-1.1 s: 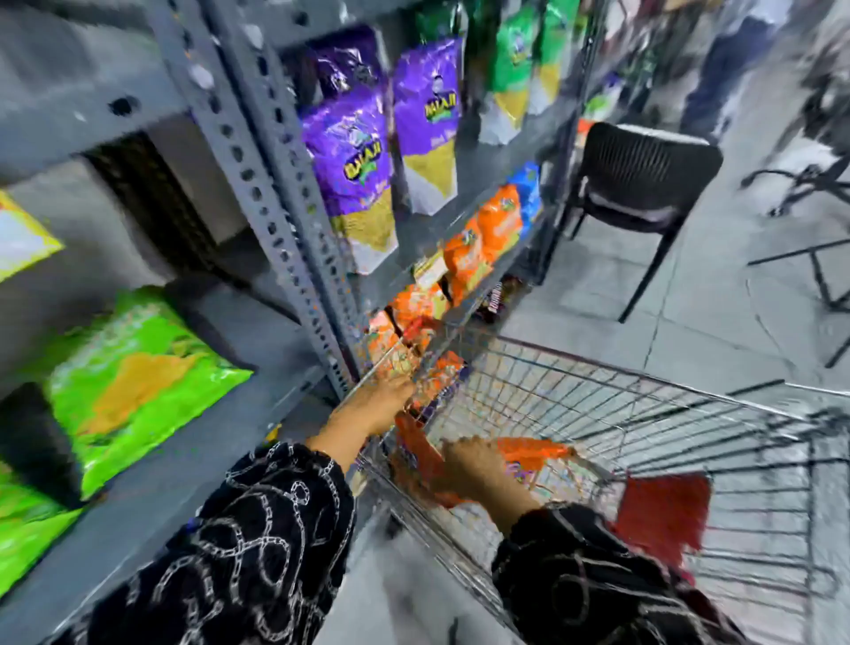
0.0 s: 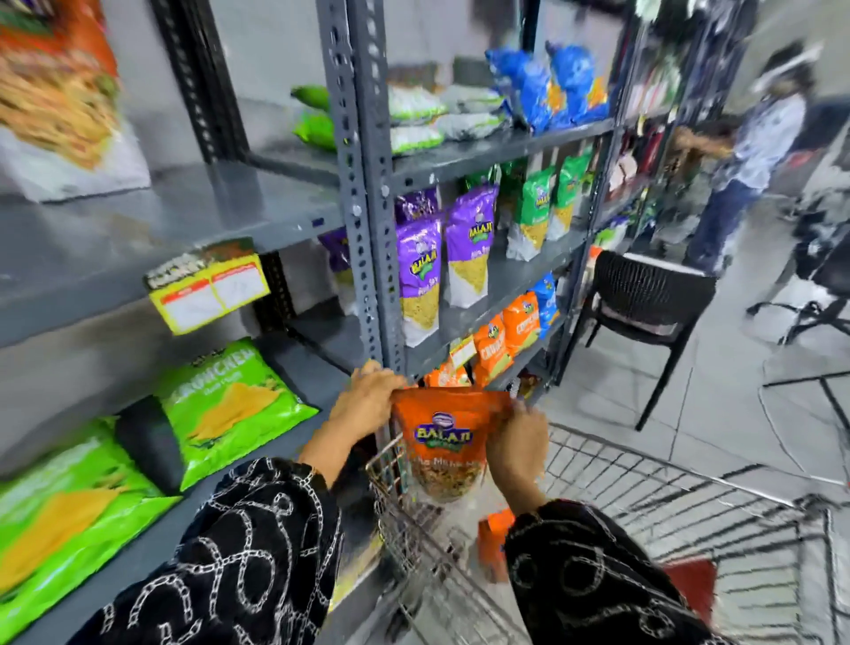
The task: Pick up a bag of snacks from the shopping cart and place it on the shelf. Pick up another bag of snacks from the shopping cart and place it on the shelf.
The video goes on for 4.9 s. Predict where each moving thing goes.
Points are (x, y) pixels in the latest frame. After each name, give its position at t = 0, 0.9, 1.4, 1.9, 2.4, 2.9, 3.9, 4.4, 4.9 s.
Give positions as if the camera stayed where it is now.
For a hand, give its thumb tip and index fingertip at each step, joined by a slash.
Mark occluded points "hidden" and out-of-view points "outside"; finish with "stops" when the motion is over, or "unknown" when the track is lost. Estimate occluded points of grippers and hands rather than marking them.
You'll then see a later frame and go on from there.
orange Balaji snack bag: (446, 442) outside outside outside outside stops
orange Balaji snack bag: (495, 543) (495, 543) (495, 543) (495, 543) (495, 543) (495, 543) (521, 490) (540, 272) (316, 17)
left hand: (392, 398)/(403, 392) outside unknown
right hand: (504, 416)/(504, 407) outside outside outside (341, 149)/(338, 157) (522, 422)/(512, 415) (574, 478)/(566, 479) (627, 206)/(619, 223) outside

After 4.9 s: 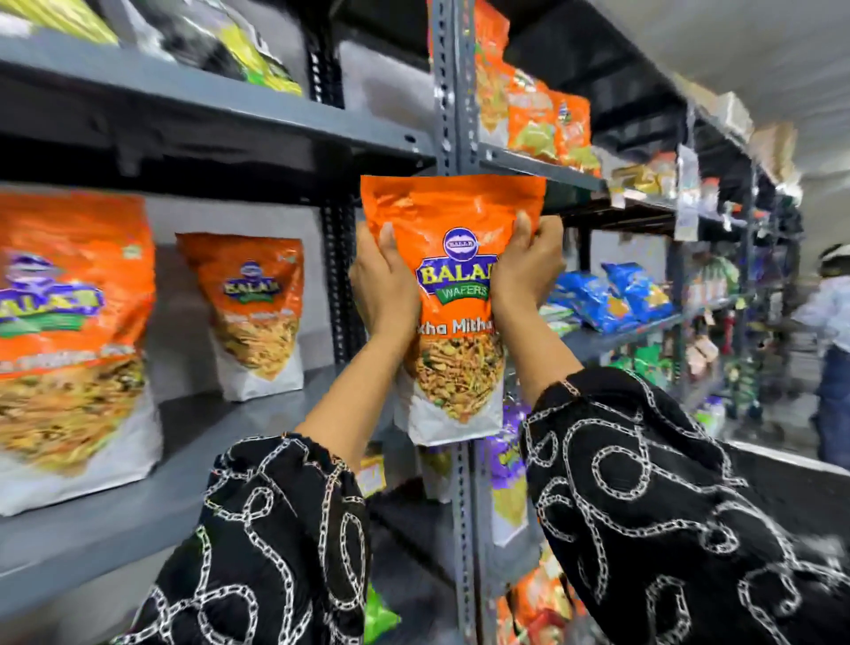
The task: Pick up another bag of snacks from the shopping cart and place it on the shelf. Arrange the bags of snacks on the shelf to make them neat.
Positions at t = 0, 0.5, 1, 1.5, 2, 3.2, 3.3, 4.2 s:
orange Balaji snack bag: (454, 309) (348, 303) (342, 312) (350, 312) (350, 312) (350, 312) (350, 312) (290, 319)
left hand: (377, 226)/(370, 227) (290, 236)/(292, 246) (296, 246)/(267, 231) (52, 279)/outside (97, 455)/(37, 406) (236, 333)/(224, 318) (264, 339)/(257, 332) (312, 389)/(244, 375)
right hand: (536, 213)/(527, 235) (401, 232)/(401, 246) (380, 242)/(392, 232) (182, 327)/(194, 331) (123, 376)/(148, 384) (296, 342)/(294, 338) (332, 343)/(332, 337) (321, 346)/(331, 355)

